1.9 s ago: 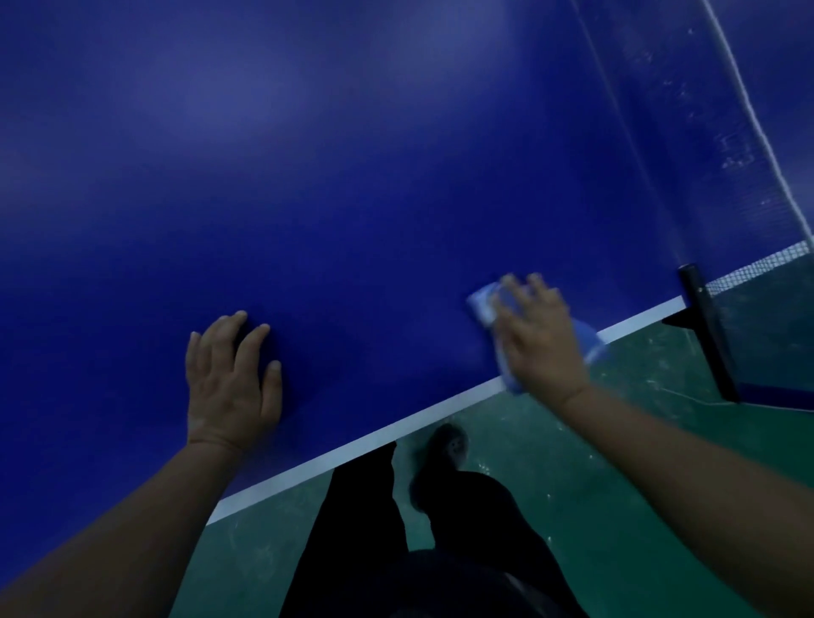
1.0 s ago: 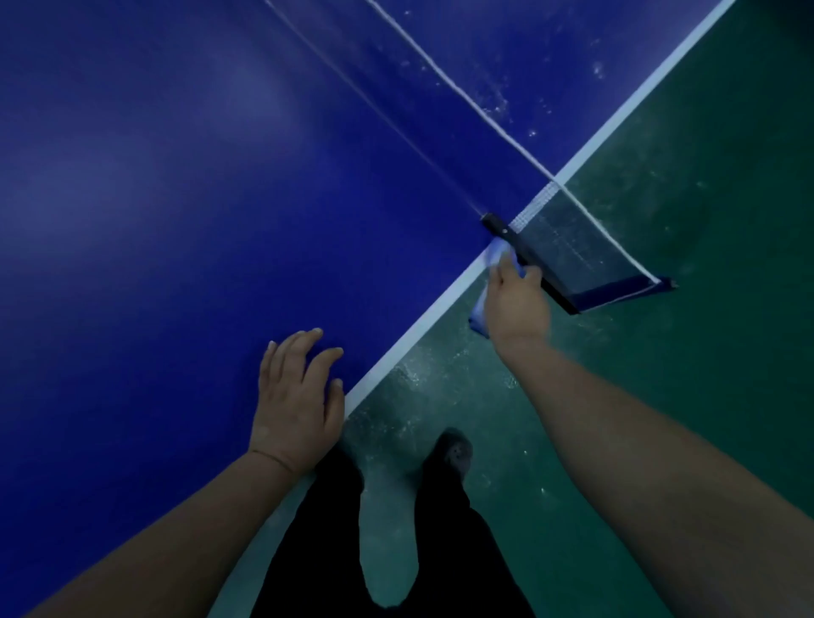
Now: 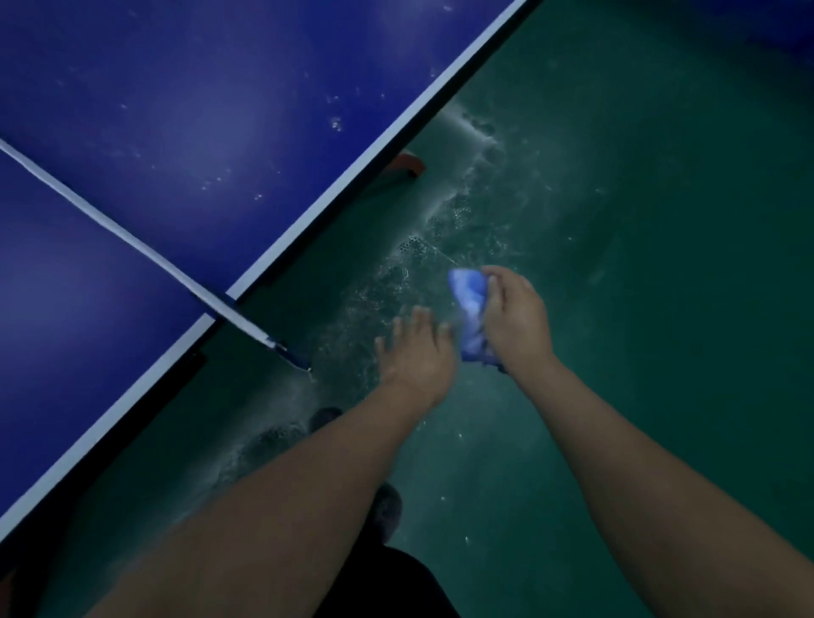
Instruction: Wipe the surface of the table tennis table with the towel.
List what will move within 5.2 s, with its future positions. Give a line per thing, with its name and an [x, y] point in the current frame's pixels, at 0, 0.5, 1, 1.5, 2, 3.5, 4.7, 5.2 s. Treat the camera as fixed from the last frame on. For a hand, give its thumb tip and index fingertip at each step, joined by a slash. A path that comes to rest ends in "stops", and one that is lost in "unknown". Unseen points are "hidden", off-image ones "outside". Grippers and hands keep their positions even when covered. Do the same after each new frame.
blue folded towel: [476, 317] [427, 205] [257, 143] [215, 195] [263, 231] [223, 230] [219, 225] [251, 248]
left hand: [443, 317]/[427, 293] [400, 185]/[384, 167] [280, 221]/[253, 219] [270, 295]/[247, 295] [288, 304]/[257, 312] [276, 293]/[248, 319] [273, 293]/[249, 317] [270, 292]/[247, 316]
right hand: [490, 288]/[478, 277] [416, 165]/[399, 168] [234, 118]/[223, 113] [212, 218]/[184, 214] [273, 254]/[242, 260] [234, 255]/[200, 262] [215, 256]/[184, 263] [277, 279]/[248, 297]

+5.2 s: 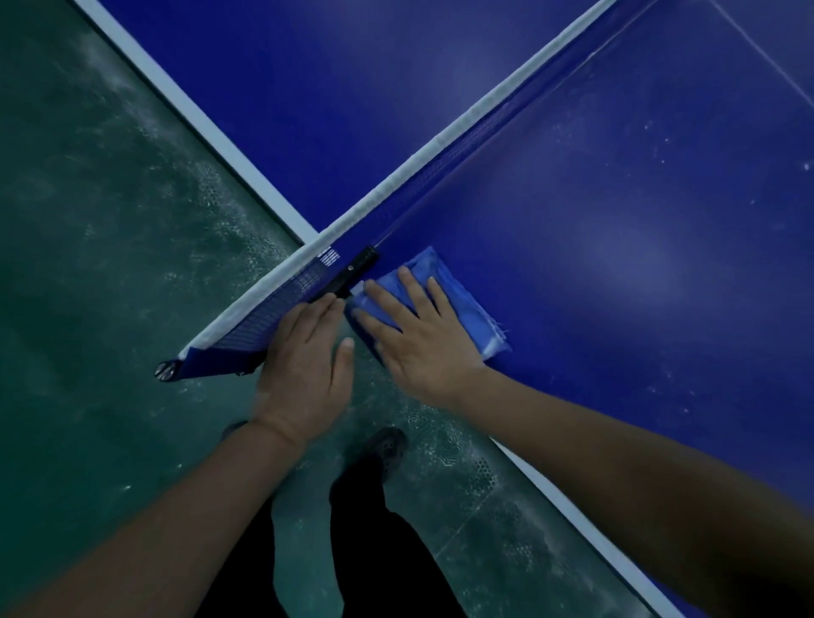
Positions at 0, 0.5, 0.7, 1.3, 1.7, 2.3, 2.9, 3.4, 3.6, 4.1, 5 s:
blue folded towel: [424, 316] [547, 328] [549, 410] [586, 466] [564, 438] [583, 441] [671, 363] [715, 294] [588, 290] [575, 251] [553, 225]
left hand: [344, 340]/[332, 307] [457, 279]/[457, 242] [459, 305]/[464, 263] [452, 308]/[458, 269] [453, 310]/[460, 270] [455, 308]/[464, 269] [453, 307]/[459, 269] [479, 298]/[463, 255] [476, 299]/[458, 258] [471, 302]/[454, 262] [468, 304]/[454, 268]
right hand: [378, 345]/[362, 308] [514, 310]/[526, 273] [506, 399]/[511, 360] [553, 430]/[574, 402] [535, 397]/[570, 376] [547, 403]/[578, 378] [643, 327]/[674, 306] [693, 257]/[721, 240] [547, 293]/[540, 258] [534, 257]/[524, 223] [512, 214]/[513, 181]

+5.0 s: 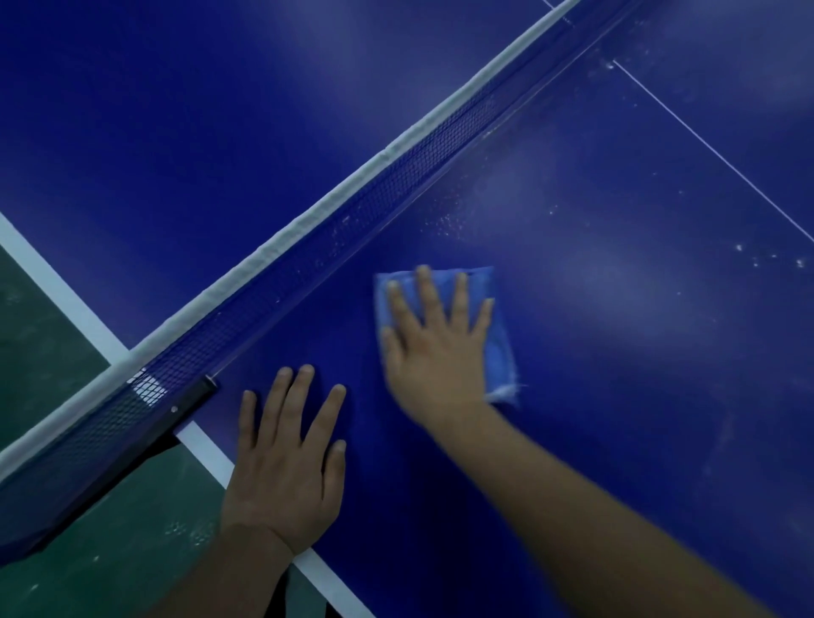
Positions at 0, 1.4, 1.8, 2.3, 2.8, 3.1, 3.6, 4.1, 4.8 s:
blue folded towel: [444, 335] [573, 236] [559, 239] [488, 213] [539, 182] [662, 192] [622, 195] [593, 106] [587, 95]
left hand: [336, 439]/[330, 387] [405, 337]/[397, 291] [444, 302]/[432, 250] [434, 300]/[427, 253] [434, 306]/[429, 265] [440, 305]/[432, 264] [535, 224]/[523, 172] [538, 225]/[531, 170] [519, 239]/[506, 198]
right hand: [391, 325]/[400, 281] [532, 220]/[541, 188] [517, 228]/[517, 196] [440, 218]/[428, 189] [500, 169]/[499, 142] [631, 162]/[651, 140] [588, 169]/[600, 139] [556, 77]/[559, 60] [555, 71]/[581, 38]

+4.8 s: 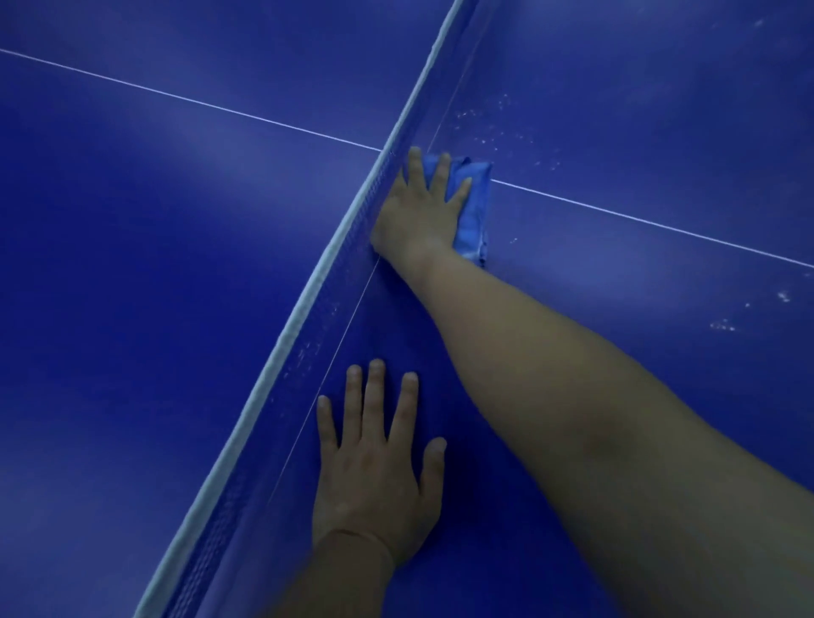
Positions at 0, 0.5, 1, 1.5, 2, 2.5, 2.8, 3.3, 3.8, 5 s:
blue folded towel: [440, 210] [506, 249] [653, 279] [765, 288] [780, 304] [776, 295] [674, 451] [566, 576] [677, 447] outside
left hand: [431, 438]/[399, 382] [427, 432]/[402, 372] [427, 432]/[400, 370] [428, 431]/[400, 368] [424, 434]/[394, 370] [426, 428]/[397, 366] [426, 430]/[395, 366] [414, 428]/[392, 366] [417, 426]/[394, 364] [407, 449]/[391, 386]
right hand: [393, 208]/[404, 162] [456, 233]/[465, 195] [613, 256]/[633, 219] [719, 255]/[747, 225] [718, 282]/[734, 246] [710, 280]/[719, 238] [636, 491]/[593, 447] outside [627, 479]/[585, 424] outside

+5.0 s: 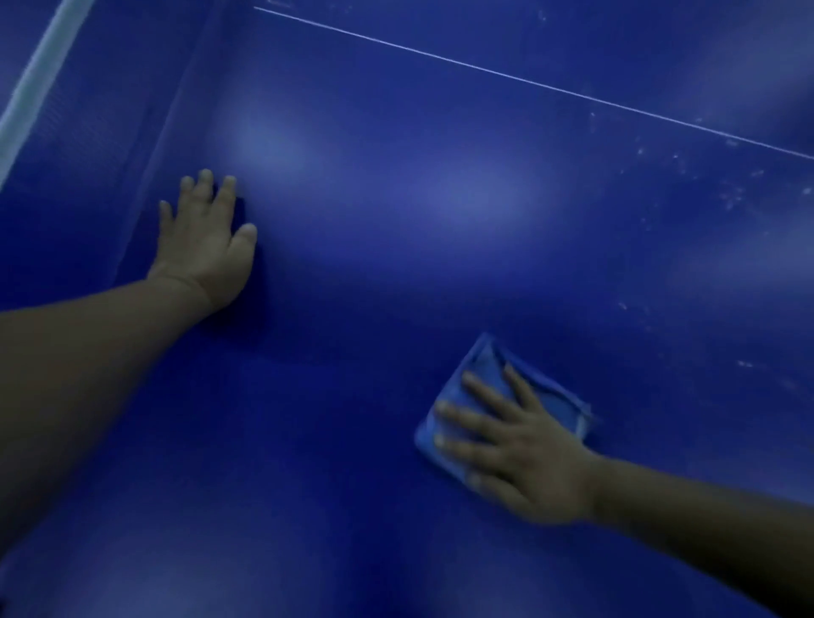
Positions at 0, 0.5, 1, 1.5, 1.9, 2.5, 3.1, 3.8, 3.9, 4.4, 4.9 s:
blue folded towel: [502, 420] [458, 456] [435, 452] [435, 396] [602, 424] [606, 551] [526, 410] [460, 531] [403, 587] [501, 577] [564, 557]
left hand: [243, 226]/[221, 181] [205, 536]/[192, 461] [201, 583]/[191, 501] [201, 587]/[191, 502] [204, 587]/[192, 502] [201, 586]/[190, 501] [206, 585]/[193, 501] [207, 585]/[195, 499] [207, 584]/[196, 499] [210, 582]/[194, 493] outside/[289, 528]
right hand: [466, 461]/[435, 423] [398, 481]/[386, 428] [381, 441]/[388, 390] [390, 369]/[412, 327] [568, 388]/[595, 359] [559, 505]/[581, 461] [478, 388]/[492, 346] [413, 498]/[431, 440] [347, 606]/[341, 530] [444, 555]/[465, 490] [517, 524]/[542, 471]

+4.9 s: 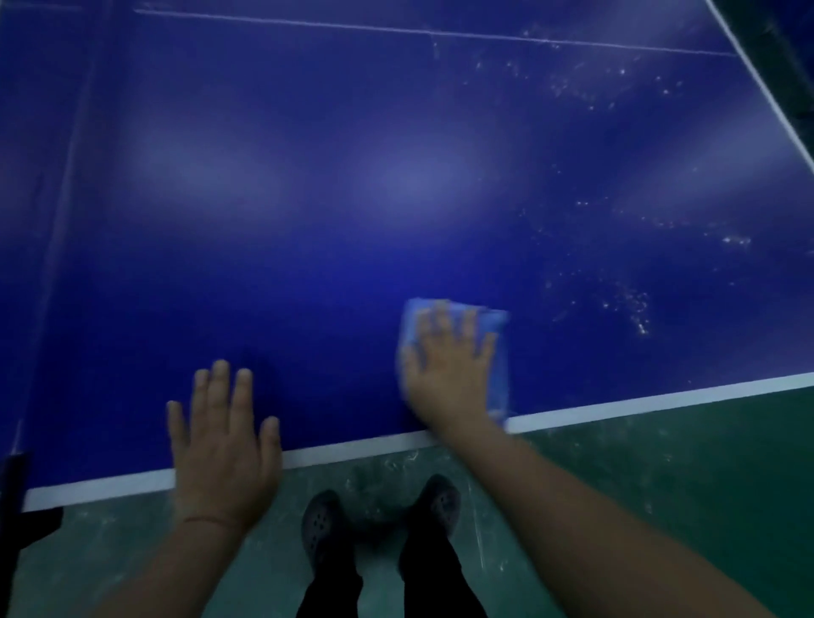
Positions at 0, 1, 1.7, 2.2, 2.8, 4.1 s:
blue folded towel: [454, 363] [701, 370] [577, 339] [493, 289] [453, 156] [479, 68]
left hand: [267, 419]/[233, 376] [412, 403]/[381, 362] [414, 400]/[380, 357] [390, 300]/[369, 266] [381, 157]/[350, 128] [374, 170]/[349, 150]
right hand: [413, 347]/[428, 310] [668, 341]/[695, 328] [535, 331]/[542, 294] [454, 306]/[447, 270] [419, 158]/[419, 132] [452, 61]/[457, 44]

